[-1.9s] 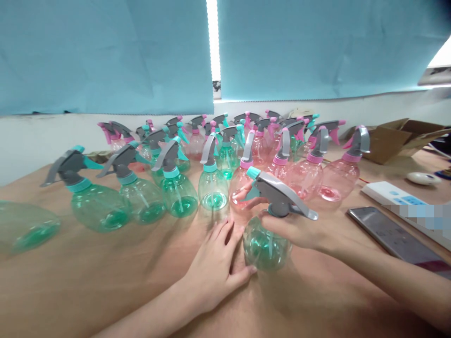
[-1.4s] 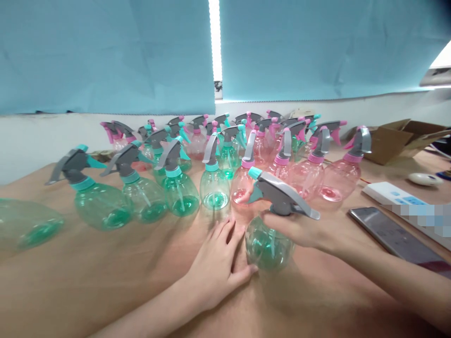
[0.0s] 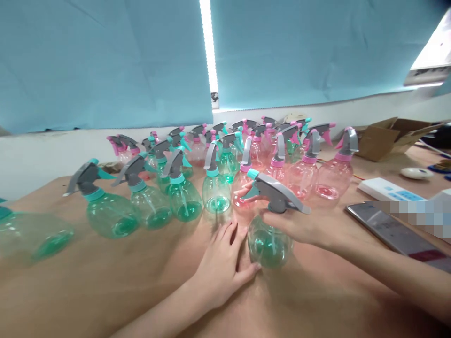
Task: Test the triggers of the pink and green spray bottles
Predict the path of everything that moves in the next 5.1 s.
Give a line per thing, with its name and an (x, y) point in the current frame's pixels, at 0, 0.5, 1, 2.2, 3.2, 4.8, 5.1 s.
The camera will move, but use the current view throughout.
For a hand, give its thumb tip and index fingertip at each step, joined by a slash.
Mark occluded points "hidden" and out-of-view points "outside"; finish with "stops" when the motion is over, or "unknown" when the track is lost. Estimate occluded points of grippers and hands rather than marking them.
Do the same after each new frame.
green spray bottle: (271, 232) (270, 231) hidden (267, 228) (269, 227) (181, 278) (91, 300)
left hand: (259, 267)/(249, 229) (259, 267)/(250, 230) (258, 268)/(249, 228) (258, 266)/(248, 226) (258, 266)/(250, 227) (208, 285)/(186, 247) (105, 303)/(86, 279)

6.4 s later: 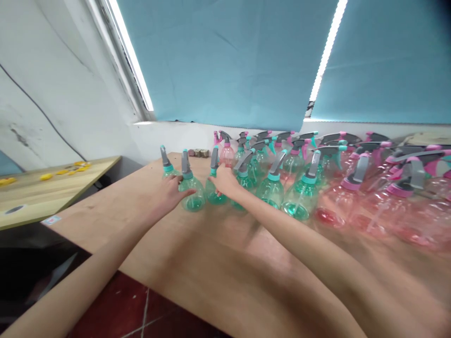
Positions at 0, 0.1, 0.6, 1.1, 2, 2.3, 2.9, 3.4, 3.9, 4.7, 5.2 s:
green spray bottle: (191, 190) (192, 188) (194, 184) (194, 182) (195, 176) stops
green spray bottle: (216, 186) (217, 185) (218, 184) (215, 190) (299, 258) (361, 259) (371, 252) (400, 249) (392, 249) (380, 251) (386, 250)
left hand: (195, 188)/(186, 183) (195, 187)/(188, 181) (195, 183)/(189, 176) (197, 181)/(190, 172) (314, 277)/(290, 228) (392, 296)/(354, 229) (381, 309)/(351, 222) (349, 291)/(334, 225) (338, 275)/(329, 235) stops
right hand: (208, 177)/(213, 173) (209, 177)/(213, 174) (208, 178)/(212, 177) (203, 187)/(213, 179) (302, 264)/(297, 229) (351, 240)/(348, 201) (371, 225)/(374, 215) (398, 227)/(426, 228) (375, 225)/(349, 201) (366, 228)/(363, 228) (370, 229)/(371, 231)

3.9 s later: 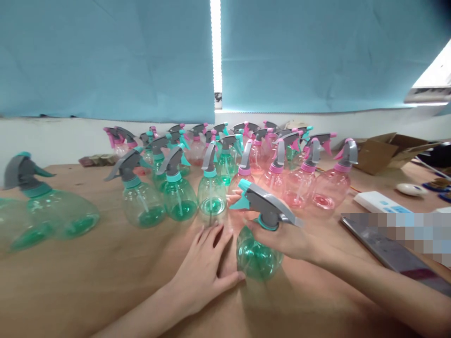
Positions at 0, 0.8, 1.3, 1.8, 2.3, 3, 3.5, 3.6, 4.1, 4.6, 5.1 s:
right hand: (248, 221)/(228, 202) (249, 223)/(247, 223) (248, 225)/(247, 227) (250, 226)/(245, 223) (254, 226)/(245, 226) (246, 224)/(229, 203) (247, 226)/(241, 231) (248, 226)/(240, 231) (246, 226)/(230, 219) (249, 228)/(235, 224) (251, 225)/(249, 227)

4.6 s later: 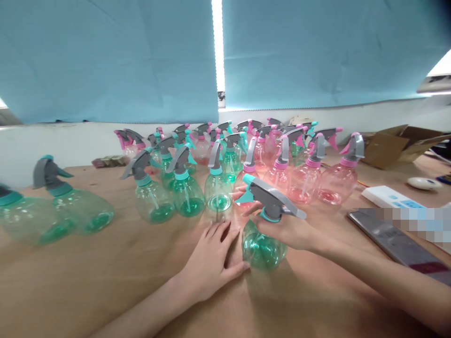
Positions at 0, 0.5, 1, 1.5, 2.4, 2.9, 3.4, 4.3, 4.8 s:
right hand: (255, 221)/(241, 218) (257, 218)/(255, 220) (254, 219)/(231, 200) (254, 219)/(233, 200) (255, 219)/(235, 209) (254, 218)/(249, 215) (253, 214)/(242, 208) (253, 215)/(236, 201) (252, 217)/(236, 196)

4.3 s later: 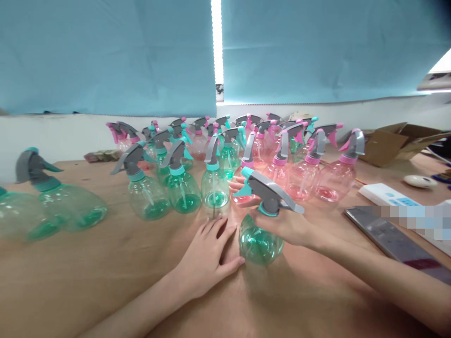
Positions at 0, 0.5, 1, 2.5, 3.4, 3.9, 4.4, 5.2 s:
green spray bottle: (261, 229) (262, 229) (262, 229) (260, 229) (101, 254) (96, 225) (105, 211) (111, 200)
pale green spray bottle: (147, 193) (147, 193) (147, 193) (147, 193) (147, 193) (142, 200) (145, 204) (149, 231)
left hand: (242, 261)/(237, 226) (242, 260)/(238, 226) (241, 261)/(238, 226) (245, 263)/(241, 223) (90, 262)/(83, 245) (94, 223)/(80, 217) (102, 209)/(93, 196) (96, 235)/(91, 215)
right hand: (250, 213)/(232, 198) (249, 214)/(233, 193) (249, 214)/(230, 194) (244, 212)/(231, 201) (93, 236)/(124, 200) (123, 202)/(146, 183) (126, 205)/(147, 190) (134, 243)/(139, 217)

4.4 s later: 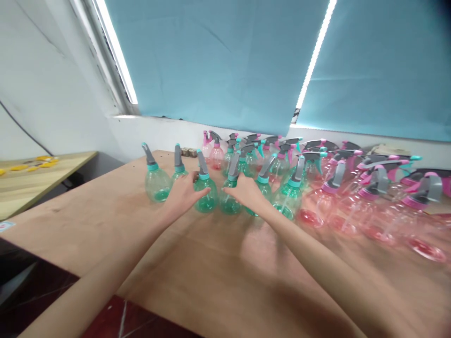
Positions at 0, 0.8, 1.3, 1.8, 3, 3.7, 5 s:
pale green spray bottle: (231, 192) (244, 214) (294, 251) (376, 269) (374, 246) (366, 245) (366, 244)
left hand: (209, 187)/(201, 177) (216, 205)/(209, 190) (312, 291)/(292, 229) (388, 317)/(360, 239) (324, 278)/(315, 240) (322, 270)/(316, 239) (321, 268)/(317, 240)
right hand: (225, 189)/(235, 183) (243, 219)/(239, 201) (309, 268)/(297, 236) (390, 240)/(380, 226) (379, 225)/(394, 228) (355, 221)/(344, 199) (365, 228)/(345, 205)

